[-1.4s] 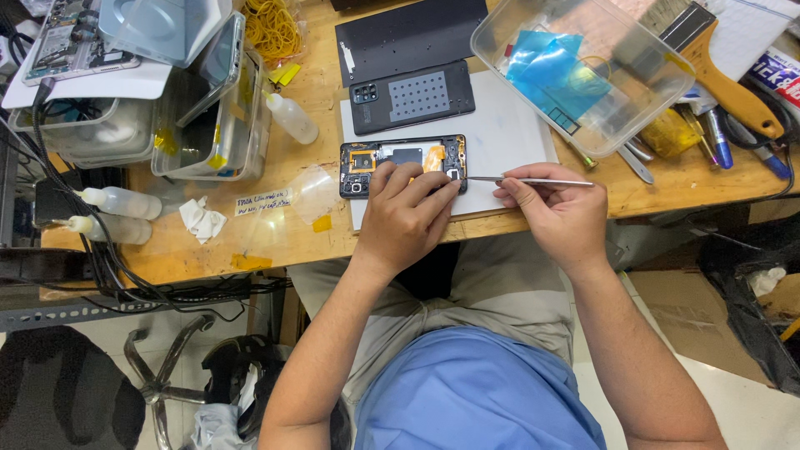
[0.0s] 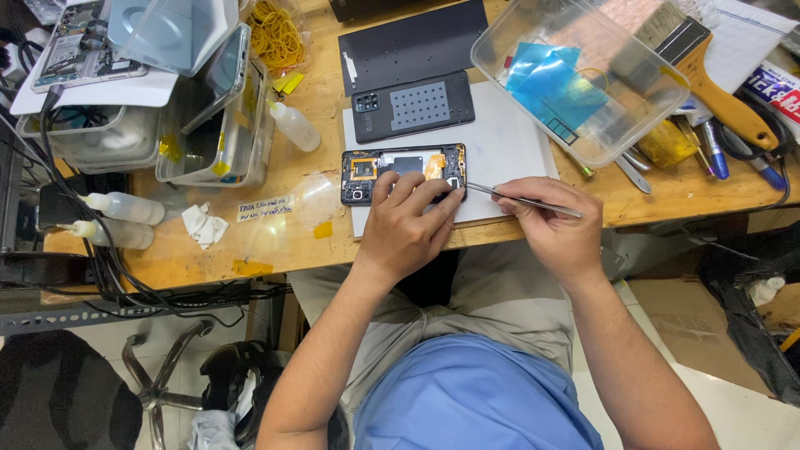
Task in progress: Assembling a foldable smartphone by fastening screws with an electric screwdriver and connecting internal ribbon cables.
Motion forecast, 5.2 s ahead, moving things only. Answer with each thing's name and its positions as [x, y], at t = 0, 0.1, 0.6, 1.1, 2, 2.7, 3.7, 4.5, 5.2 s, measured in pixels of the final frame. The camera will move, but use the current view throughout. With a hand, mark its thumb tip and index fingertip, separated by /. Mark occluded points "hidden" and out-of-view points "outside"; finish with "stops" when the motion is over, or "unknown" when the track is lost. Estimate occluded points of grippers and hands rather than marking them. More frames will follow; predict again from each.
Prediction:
metal tweezers: [525, 200] [527, 198] [525, 200] [525, 199] [523, 199] [524, 200] [525, 198] [542, 201] [535, 190]
left hand: [455, 205]/[461, 194] [454, 205]/[461, 194] [453, 206]/[462, 194] [453, 206]/[461, 195] [453, 205]/[460, 194] [453, 205]/[461, 194] [452, 206]/[459, 195] [455, 210]/[452, 206] [455, 199]/[444, 203]
right hand: [500, 190]/[500, 191] [502, 190]/[501, 191] [500, 189]/[501, 192] [501, 189]/[501, 192] [500, 190]/[500, 191] [501, 191]/[501, 191] [503, 192]/[503, 192] [514, 199]/[513, 196] [514, 188]/[511, 187]

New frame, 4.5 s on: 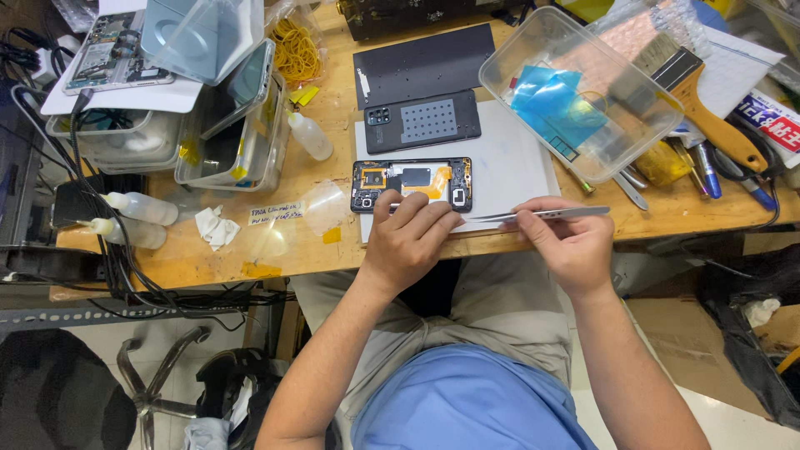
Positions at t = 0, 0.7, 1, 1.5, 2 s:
metal tweezers: [544, 214] [538, 204] [535, 204] [533, 208] [577, 222]
left hand: [461, 220]/[459, 216] [461, 210]/[451, 213] [460, 212]/[455, 217] [427, 196]/[429, 191] [367, 221]/[343, 164]
right hand: [518, 211]/[516, 209] [518, 201]/[515, 200] [515, 200]/[513, 198] [510, 204]/[508, 205] [555, 212]/[560, 213]

